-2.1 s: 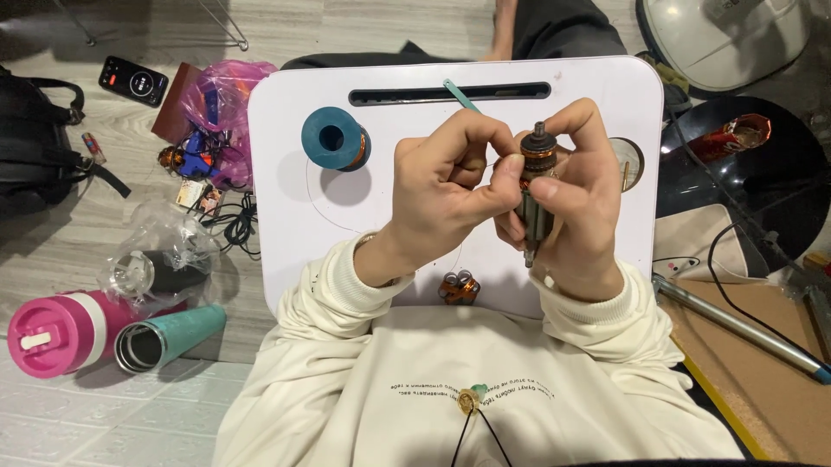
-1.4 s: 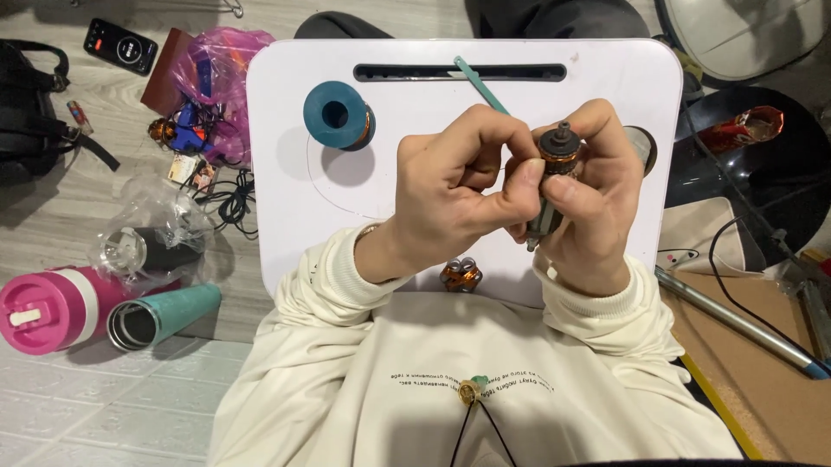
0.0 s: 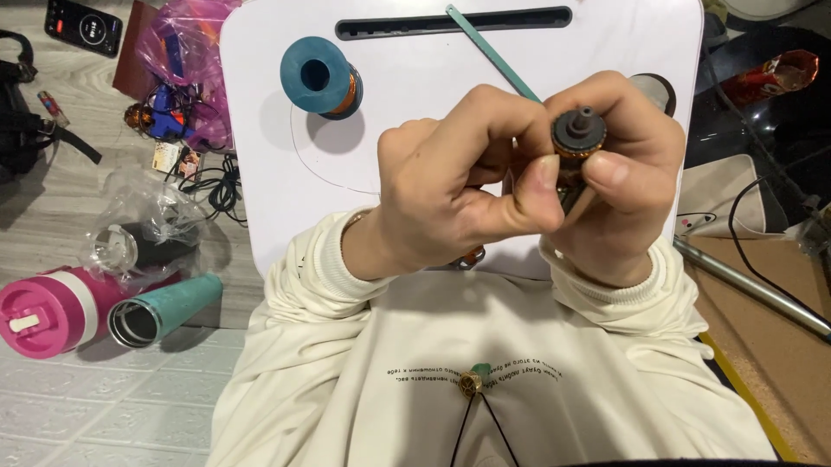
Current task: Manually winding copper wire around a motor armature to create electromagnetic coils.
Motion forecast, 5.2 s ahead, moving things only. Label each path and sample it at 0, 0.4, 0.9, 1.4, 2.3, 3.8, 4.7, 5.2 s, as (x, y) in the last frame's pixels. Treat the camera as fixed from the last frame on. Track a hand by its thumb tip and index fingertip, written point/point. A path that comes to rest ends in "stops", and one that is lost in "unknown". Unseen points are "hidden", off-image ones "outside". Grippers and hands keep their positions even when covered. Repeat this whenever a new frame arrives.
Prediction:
motor armature with copper windings: (575, 150) (578, 165) (578, 170) (577, 168) (572, 167) (585, 185) stops
thin copper wire strand: (338, 185) (342, 185) (345, 184) (333, 197) stops
left hand: (560, 164)/(535, 157) (562, 180)/(535, 171) (561, 189)/(534, 173) (544, 175)/(525, 172) (545, 183)/(527, 171) (548, 180)/(529, 169) (549, 180)/(534, 173) (550, 174)/(547, 169)
right hand: (592, 161)/(555, 132) (589, 177)/(553, 146) (600, 180)/(566, 139) (565, 195)/(597, 130) (583, 190)/(570, 130) (568, 213)/(601, 145) (607, 198)/(571, 158) (585, 211)/(599, 154)

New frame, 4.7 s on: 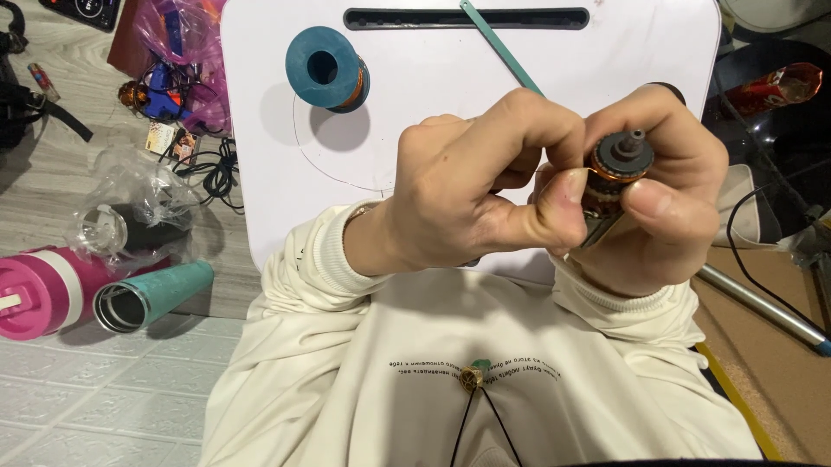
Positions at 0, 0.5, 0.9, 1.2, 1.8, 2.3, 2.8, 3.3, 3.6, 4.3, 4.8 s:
motor armature with copper windings: (613, 175) (619, 178) (608, 172) (603, 168) (610, 183) (617, 187) (626, 185) (623, 178) (604, 158) (617, 177) (620, 183)
left hand: (582, 170)/(565, 163) (583, 164)/(578, 159) (581, 181)/(559, 167) (579, 179)/(560, 166) (592, 214)/(569, 179) (596, 224)/(573, 187) (601, 206)/(582, 185) (585, 181)/(567, 176) (577, 170)/(555, 159) (578, 174)/(565, 172) (588, 181)/(571, 175)
right hand: (635, 193)/(596, 152) (617, 203)/(630, 146) (607, 201)/(630, 143) (600, 186)/(606, 136) (630, 195)/(628, 146) (625, 205)/(628, 153) (621, 216)/(629, 152) (597, 209)/(629, 137) (589, 190)/(614, 119) (644, 196)/(612, 142) (638, 200)/(613, 148)

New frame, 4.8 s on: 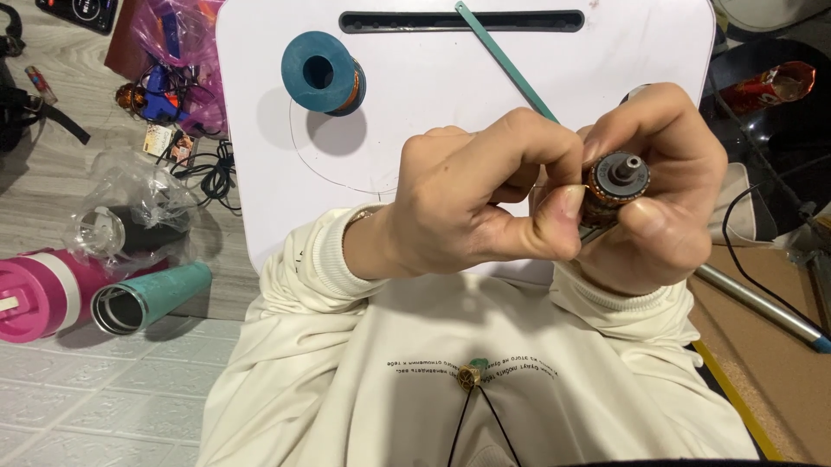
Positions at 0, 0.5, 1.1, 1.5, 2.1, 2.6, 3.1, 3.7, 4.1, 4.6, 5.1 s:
thin copper wire strand: (344, 187) (345, 187) (345, 188) (343, 190) (339, 187) (340, 187) (339, 187) (354, 180) (358, 177) (358, 178) (354, 186)
left hand: (581, 184)/(564, 178) (576, 186)/(571, 178) (578, 185)/(564, 178) (566, 172)/(554, 171) (571, 176)/(557, 174) (571, 176)/(561, 175) (579, 193)/(560, 173) (590, 207)/(576, 189) (592, 214)/(574, 191) (596, 220)/(579, 197) (600, 200)/(580, 184)
right hand: (630, 203)/(606, 151) (627, 208)/(609, 153) (608, 219)/(603, 153) (599, 206)/(621, 146) (622, 192)/(601, 140) (597, 212)/(626, 146) (612, 200)/(604, 140) (631, 209)/(601, 158) (638, 211)/(603, 162) (616, 215)/(601, 170) (650, 199)/(641, 139)

